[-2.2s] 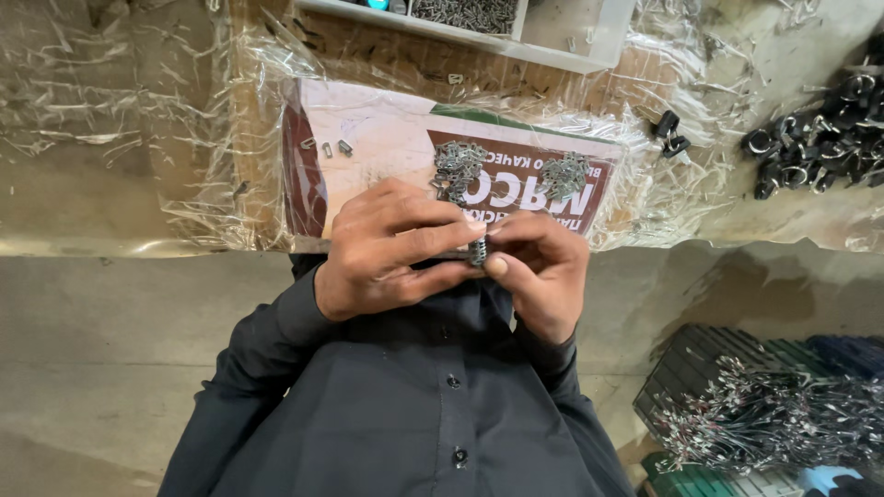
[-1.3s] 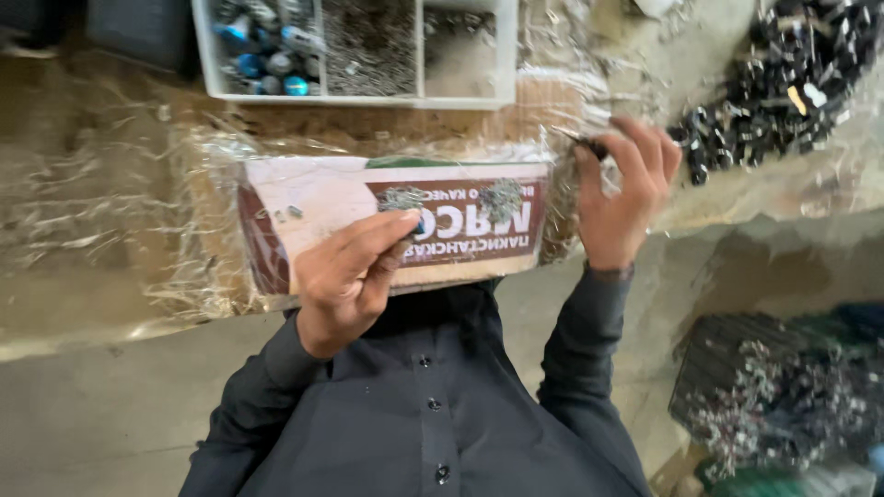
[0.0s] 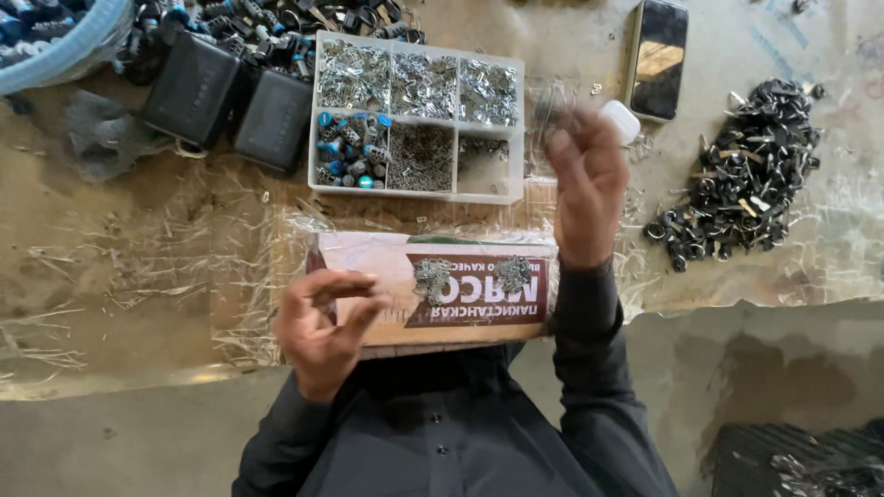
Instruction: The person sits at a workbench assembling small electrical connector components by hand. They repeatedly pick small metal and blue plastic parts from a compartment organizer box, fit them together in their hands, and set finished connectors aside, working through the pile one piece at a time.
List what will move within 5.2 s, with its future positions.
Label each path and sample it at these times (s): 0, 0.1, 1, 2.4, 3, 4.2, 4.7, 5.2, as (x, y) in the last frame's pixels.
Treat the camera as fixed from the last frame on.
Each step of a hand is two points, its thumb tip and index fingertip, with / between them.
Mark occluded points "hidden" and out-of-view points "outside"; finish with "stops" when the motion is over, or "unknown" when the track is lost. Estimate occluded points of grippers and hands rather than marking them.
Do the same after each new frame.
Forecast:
blue-capped metal lock cylinder: hidden hidden hidden (403, 135) (410, 145) (413, 149) (417, 149) (413, 156)
left hand: (379, 298)/(343, 274) (352, 291)/(320, 268) (323, 216)/(309, 180) (419, 155)/(400, 112) (416, 159)/(401, 119) (418, 156)/(413, 117) stops
right hand: (561, 136)/(564, 113) (553, 153)/(573, 102) (593, 216)/(579, 208) (443, 124)/(442, 111) (427, 139)/(422, 146) (426, 142)/(425, 143) (428, 140)/(430, 149) (422, 153)/(427, 150)

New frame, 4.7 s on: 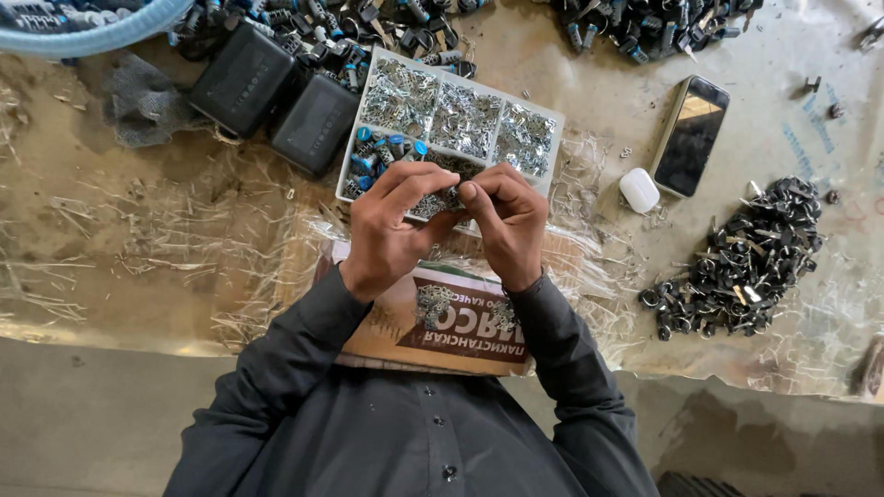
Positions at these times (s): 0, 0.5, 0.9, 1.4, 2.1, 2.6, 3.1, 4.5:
left hand: (454, 213)/(449, 176) (452, 210)/(455, 177) (453, 216)/(460, 177) (446, 199)/(447, 161) (441, 201)/(444, 167) (447, 206)/(448, 173) stops
right hand: (464, 187)/(464, 194) (455, 196)/(462, 194) (455, 198)/(457, 174) (456, 179)/(463, 174) (460, 198)/(461, 190) (473, 185)/(483, 174) (468, 176)/(472, 169) (475, 169)/(483, 167)

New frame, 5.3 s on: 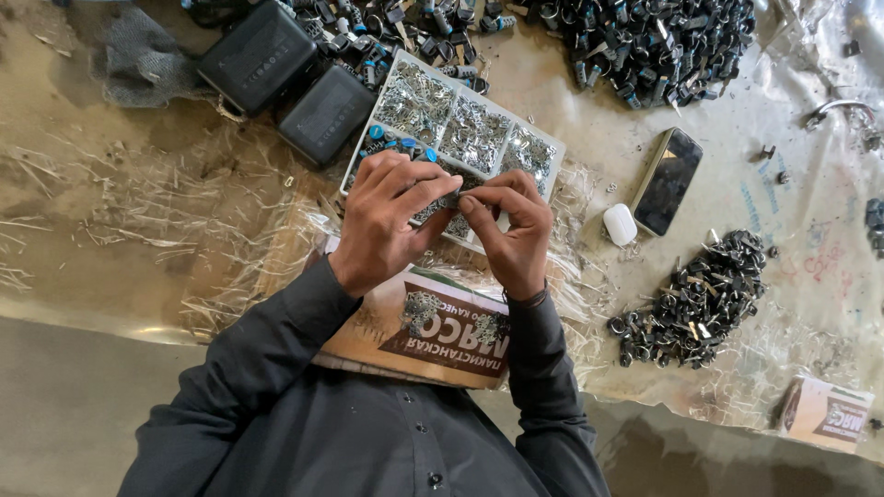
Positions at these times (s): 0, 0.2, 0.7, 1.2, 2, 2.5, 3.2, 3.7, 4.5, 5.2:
blue-capped metal lock cylinder: (450, 197) (453, 199) (454, 199) (449, 198) (452, 199) (445, 204) (453, 200) (453, 198) (439, 221) (440, 215)
left hand: (450, 208)/(455, 179) (452, 210)/(459, 182) (446, 212)/(457, 181) (449, 212)/(454, 179) (450, 209)/(454, 178) (444, 210)/(454, 179) (449, 213)/(457, 178) (445, 205)/(460, 180) (438, 236)/(435, 204) (443, 227)/(435, 198)
right hand: (465, 201)/(468, 196) (465, 202)/(468, 194) (473, 198)/(478, 190) (475, 184)/(484, 178) (469, 198)/(467, 192) (459, 203)/(463, 200) (472, 190)/(475, 185) (465, 204)/(469, 194) (671, 257)/(692, 251) (624, 314)/(631, 308)

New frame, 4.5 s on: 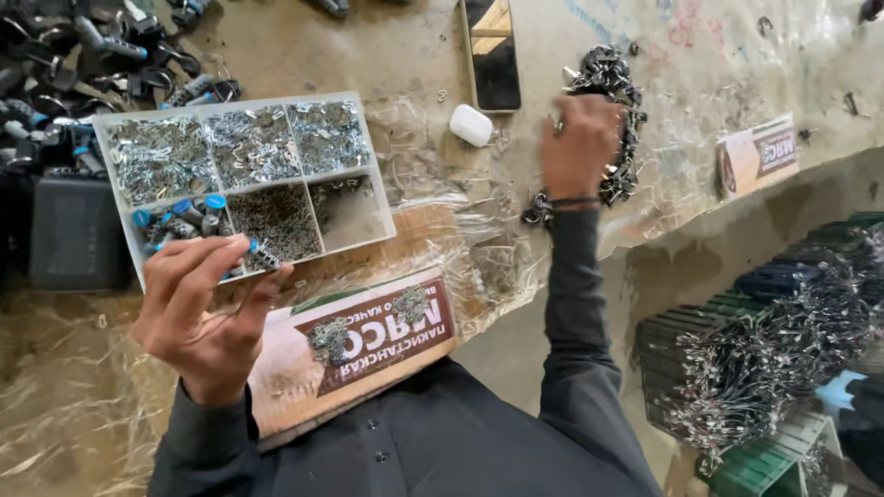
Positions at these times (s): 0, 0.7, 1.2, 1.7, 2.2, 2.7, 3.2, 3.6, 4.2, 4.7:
blue-capped metal lock cylinder: (264, 255) (262, 248) (295, 380) (209, 441) outside (254, 438) (180, 460) (248, 445) (349, 428) (346, 409)
black-headed keys on a ring: hidden (540, 211) (454, 272) stops
left hand: (279, 267)/(241, 245) (278, 255)/(240, 238) (308, 387)/(271, 375) (422, 391)/(420, 373) (154, 490)/outside (280, 440)/(229, 432) (211, 460)/(143, 460) (278, 452)/(227, 434) (362, 441)/(332, 410) (351, 424)/(323, 400)
right hand: (539, 118)/(553, 100) (526, 201)/(529, 192) (461, 286)/(462, 274) (441, 386)/(442, 356) (257, 439)/(239, 377) (299, 431)/(280, 410) (243, 446)/(239, 376) (336, 424)/(320, 424) (380, 431)/(372, 410) (360, 399)/(363, 387)

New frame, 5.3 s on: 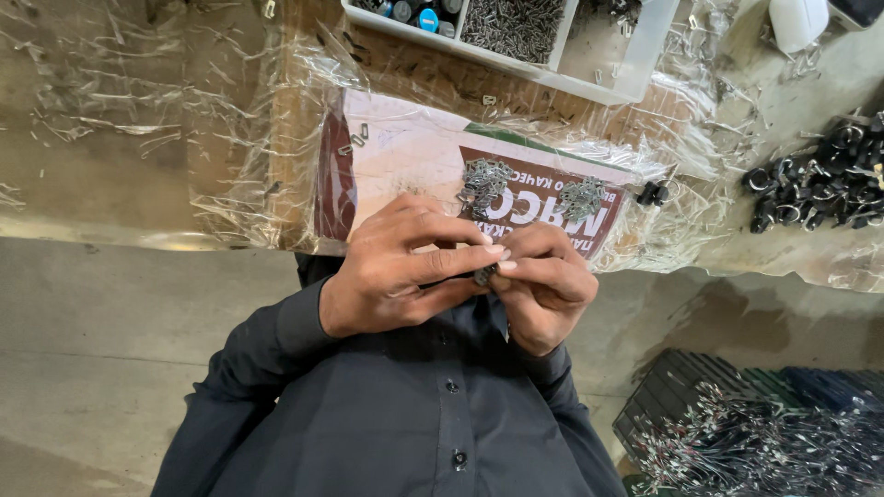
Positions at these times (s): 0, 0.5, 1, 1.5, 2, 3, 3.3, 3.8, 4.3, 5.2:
blue-capped metal lock cylinder: (485, 271) (459, 262) (462, 262) (491, 277) (486, 264) (495, 265) (504, 277) (513, 288) (508, 281) (509, 291)
left hand: (474, 286)/(493, 252) (453, 281)/(460, 242) (459, 283)/(464, 239) (483, 296)/(498, 256) (472, 268)/(498, 244) (487, 282)/(503, 246) (498, 294)/(517, 258) (499, 308)/(518, 264) (497, 297)/(513, 259) (499, 300)/(525, 273)
right hand: (495, 278)/(504, 268) (494, 245)/(516, 225) (495, 283)/(486, 272) (499, 275)/(517, 272) (497, 261)/(507, 260) (508, 266)/(573, 224) (509, 278)/(517, 269) (512, 307)/(524, 296) (511, 287)/(526, 282) (513, 296)/(531, 287)

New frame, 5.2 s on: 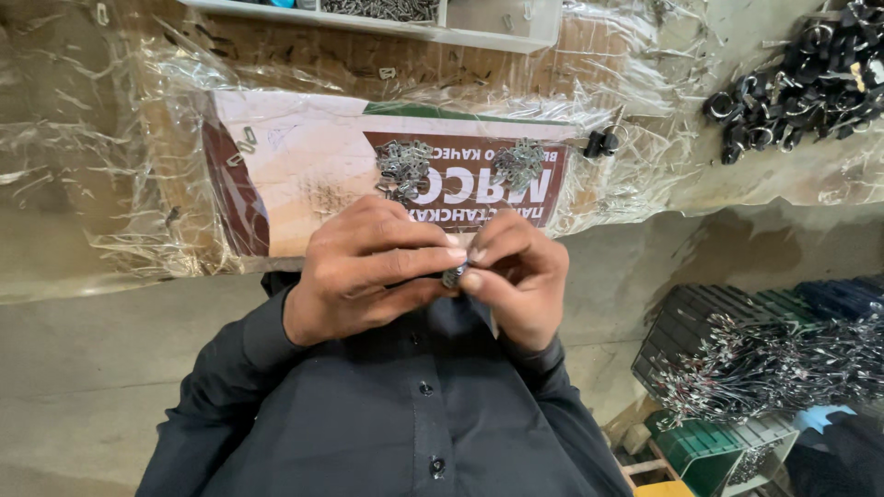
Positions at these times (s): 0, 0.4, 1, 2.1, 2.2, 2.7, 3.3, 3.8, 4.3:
blue-capped metal lock cylinder: (454, 273) (429, 258) (437, 262) (432, 261) (410, 257) (393, 233) (429, 251) stops
left hand: (443, 286)/(456, 255) (429, 276)/(428, 236) (433, 280)/(435, 240) (424, 277)/(423, 241) (413, 273)/(397, 238) (402, 250)/(378, 212) (424, 267)/(417, 228) (429, 271)/(436, 234) (435, 273)/(431, 227)
right hand: (467, 276)/(483, 264) (453, 242)/(505, 192) (507, 266)/(509, 251) (443, 265)/(442, 234) (443, 229)/(459, 202) (463, 257)/(452, 250) (443, 247)/(463, 243) (461, 260)/(463, 231) (468, 247)/(521, 208)

